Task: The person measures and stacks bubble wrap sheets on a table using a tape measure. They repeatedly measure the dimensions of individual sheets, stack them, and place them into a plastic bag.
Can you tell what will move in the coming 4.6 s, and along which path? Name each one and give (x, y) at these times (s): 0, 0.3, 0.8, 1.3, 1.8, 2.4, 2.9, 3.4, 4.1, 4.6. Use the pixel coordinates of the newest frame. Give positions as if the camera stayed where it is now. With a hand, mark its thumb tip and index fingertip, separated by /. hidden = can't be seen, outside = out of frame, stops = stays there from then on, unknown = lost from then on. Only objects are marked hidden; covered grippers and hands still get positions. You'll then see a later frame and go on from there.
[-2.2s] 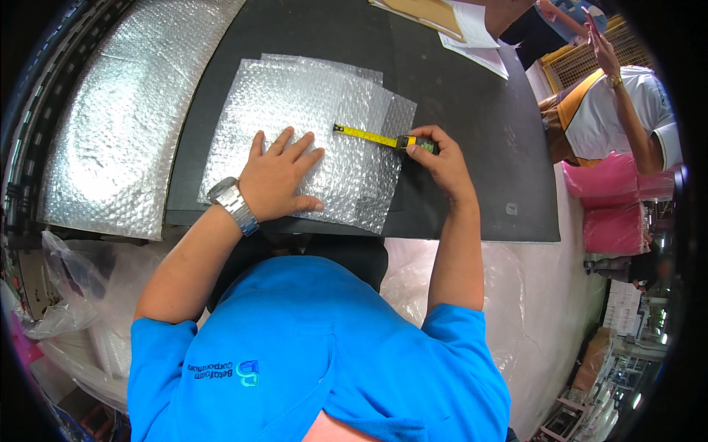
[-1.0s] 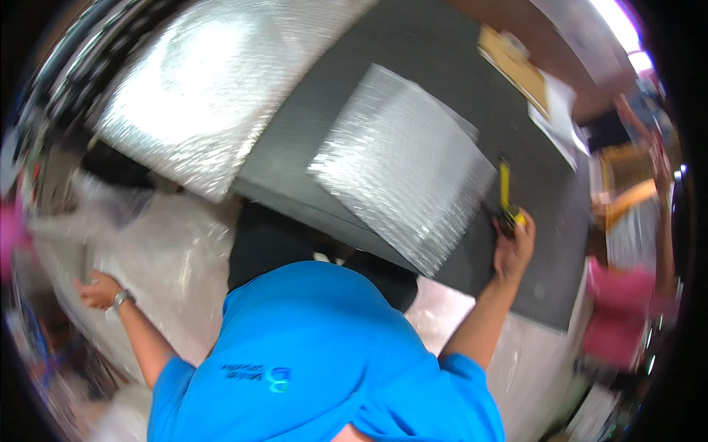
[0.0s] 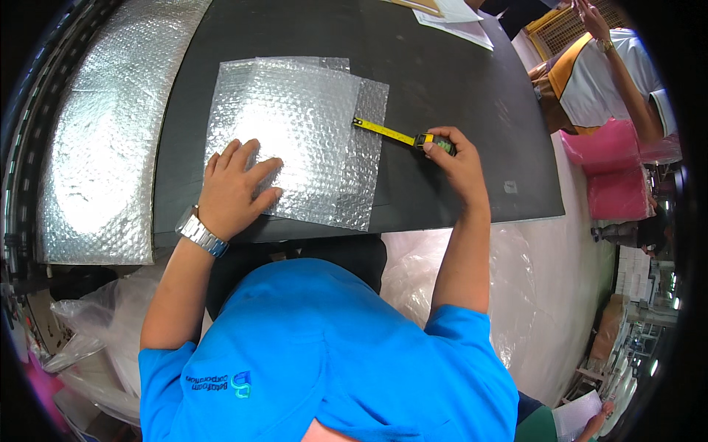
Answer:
yellow and black tape measure: (436, 144) (435, 143) (434, 142) (458, 150) (417, 110) (397, 93) (398, 95) (435, 90) (436, 99) (436, 99)
bubble wrap sheet: (297, 141) (297, 141) (295, 140) (32, 208) hidden hidden hidden hidden hidden hidden
bubble wrap sheet: (330, 63) (330, 63) (330, 63) (330, 63) (330, 63) (330, 63) (330, 63) (330, 63) (254, 135) (133, 84)
large clear plastic bag: (102, 331) (102, 331) (102, 331) (102, 331) (102, 331) (120, 347) (119, 346) (87, 358) (92, 363) (149, 338)
left hand: (275, 191)/(275, 162) (274, 190)/(275, 162) (257, 169)/(245, 135) (59, 283)/(44, 302) (178, 375)/(178, 379) (180, 311)/(174, 306) (197, 336)/(195, 331) (206, 324)/(208, 314) (234, 283)/(197, 255) (246, 258)/(247, 245)
right hand: (428, 145)/(431, 136) (426, 145)/(430, 136) (427, 143)/(429, 135) (470, 148)/(467, 136) (408, 112)/(408, 104) (391, 94)/(389, 89) (390, 96)/(388, 90) (421, 90)/(433, 81) (281, 149)/(289, 100) (187, 102)/(177, 35)

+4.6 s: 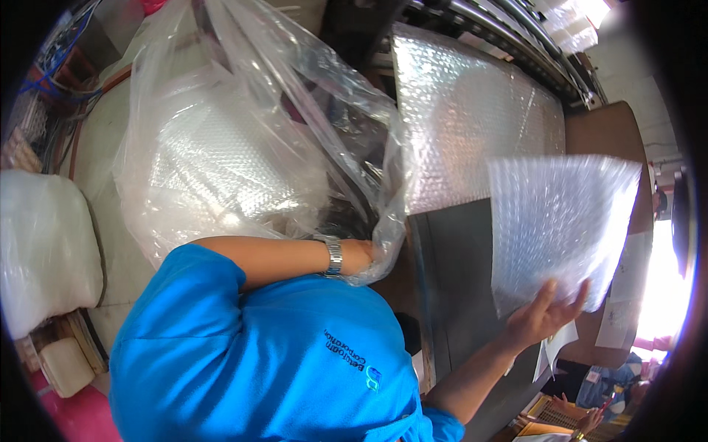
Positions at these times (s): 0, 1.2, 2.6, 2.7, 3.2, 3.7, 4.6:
bubble wrap sheet: (559, 230) (323, 229) hidden hidden hidden hidden hidden
large clear plastic bag: (249, 149) (362, 36) hidden hidden hidden hidden hidden
large clear plastic bag: (472, 419) (472, 419) (472, 419) (472, 419) (472, 419) (348, 441) outside
left hand: (366, 267)/(375, 264) (250, 238)/(257, 222) (577, 413)/outside (564, 410)/outside (512, 325)/(500, 321) (475, 292)/(466, 284) (476, 287)/(469, 276)
right hand: (549, 283)/(580, 279) (370, 247)/(357, 213) (484, 252)/(487, 243) (485, 254)/(489, 244) (505, 278)/(503, 268) (361, 426)/(345, 426) (438, 429)/outside

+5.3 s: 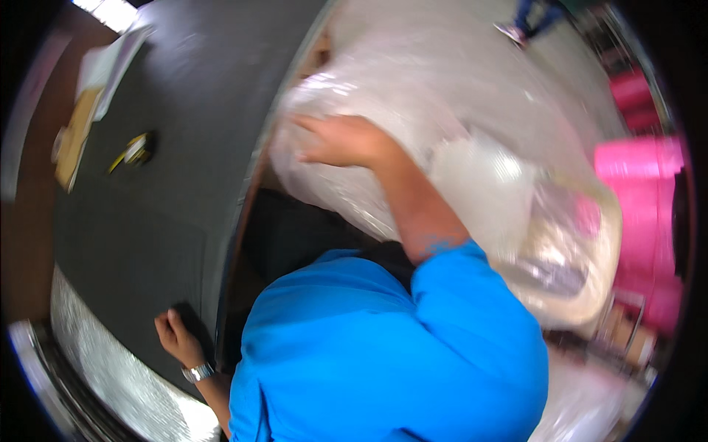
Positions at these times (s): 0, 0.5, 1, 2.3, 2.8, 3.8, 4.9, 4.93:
bubble wrap sheet: (485, 193) (485, 193) (475, 218) (79, 316) (126, 343) (117, 346) (138, 342) (137, 344)
large clear plastic bag: (398, 138) (194, 357) stops
left hand: (169, 311)/(174, 315) (174, 311)/(179, 316) (177, 310)/(183, 315) (143, 347)/(145, 309) (161, 354)/(145, 336) (139, 358)/(128, 343) (126, 380)/(114, 366) (127, 382)/(115, 368)
right hand: (298, 155)/(299, 120) (456, 177)/(491, 165) (451, 196)/(476, 180) (133, 271)/(103, 293) (92, 289)/(89, 270) (125, 290)/(125, 275) (182, 263)/(174, 262) (182, 263)/(174, 262)

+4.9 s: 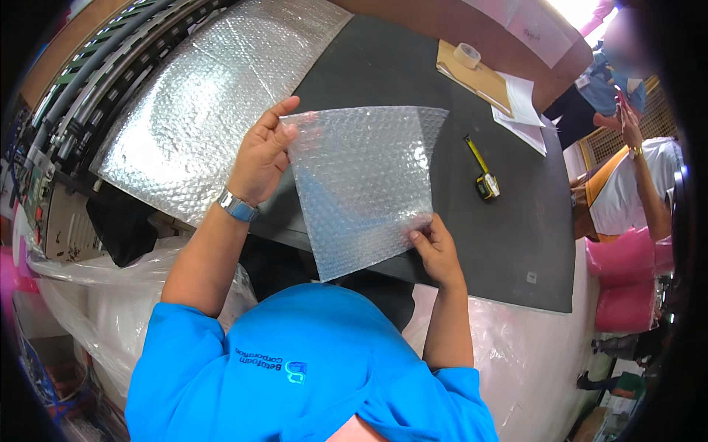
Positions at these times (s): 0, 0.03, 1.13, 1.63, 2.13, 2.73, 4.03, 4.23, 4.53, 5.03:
yellow and black tape measure: (487, 187) (487, 187) (487, 187) (476, 199) (463, 206) (472, 201) (497, 216) stops
bubble wrap sheet: (365, 182) (364, 181) (361, 197) (357, 205) (358, 206) (358, 206) (410, 241) (439, 252) (406, 441) (394, 429)
left hand: (289, 123)/(297, 103) (288, 124)/(297, 104) (318, 199)/(308, 164) (316, 210)/(322, 186) (316, 209)/(324, 186) (315, 208)/(321, 180) (337, 221)/(358, 199) (335, 222)/(352, 203) (336, 227)/(352, 211) (341, 236)/(354, 225)
right hand: (413, 233)/(410, 221) (413, 233)/(410, 221) (472, 194)/(503, 177) (475, 200)/(472, 191) (460, 207)/(456, 201) (469, 205)/(470, 194) (375, 295)/(372, 268) (446, 325)/(446, 303) (409, 413)/(408, 412) (429, 425)/(428, 435)

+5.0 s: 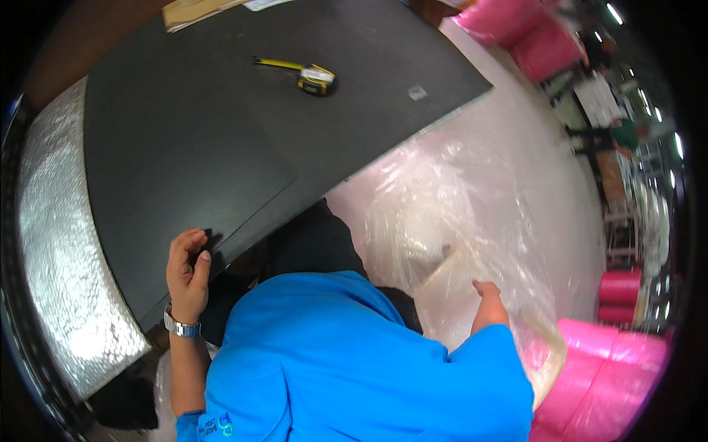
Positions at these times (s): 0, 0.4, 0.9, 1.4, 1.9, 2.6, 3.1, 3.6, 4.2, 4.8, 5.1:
bubble wrap sheet: (454, 304) (458, 273) hidden hidden hidden hidden hidden hidden hidden hidden hidden
left hand: (203, 254)/(200, 235) (203, 250)/(201, 234) (211, 246)/(211, 236) (226, 250)/(229, 236) (204, 315)/(215, 300) (220, 332)/(223, 335) (233, 330)/(234, 333) (234, 339)/(234, 349) (236, 349)/(236, 358) stops
right hand: (474, 277)/(482, 283) (499, 250)/(499, 260) (521, 202)/(511, 192) (418, 197)/(415, 175) (129, 246)/(124, 242) (134, 242)/(130, 242) (148, 241)/(145, 243) (139, 256)/(139, 256) (139, 261)/(137, 261) stops

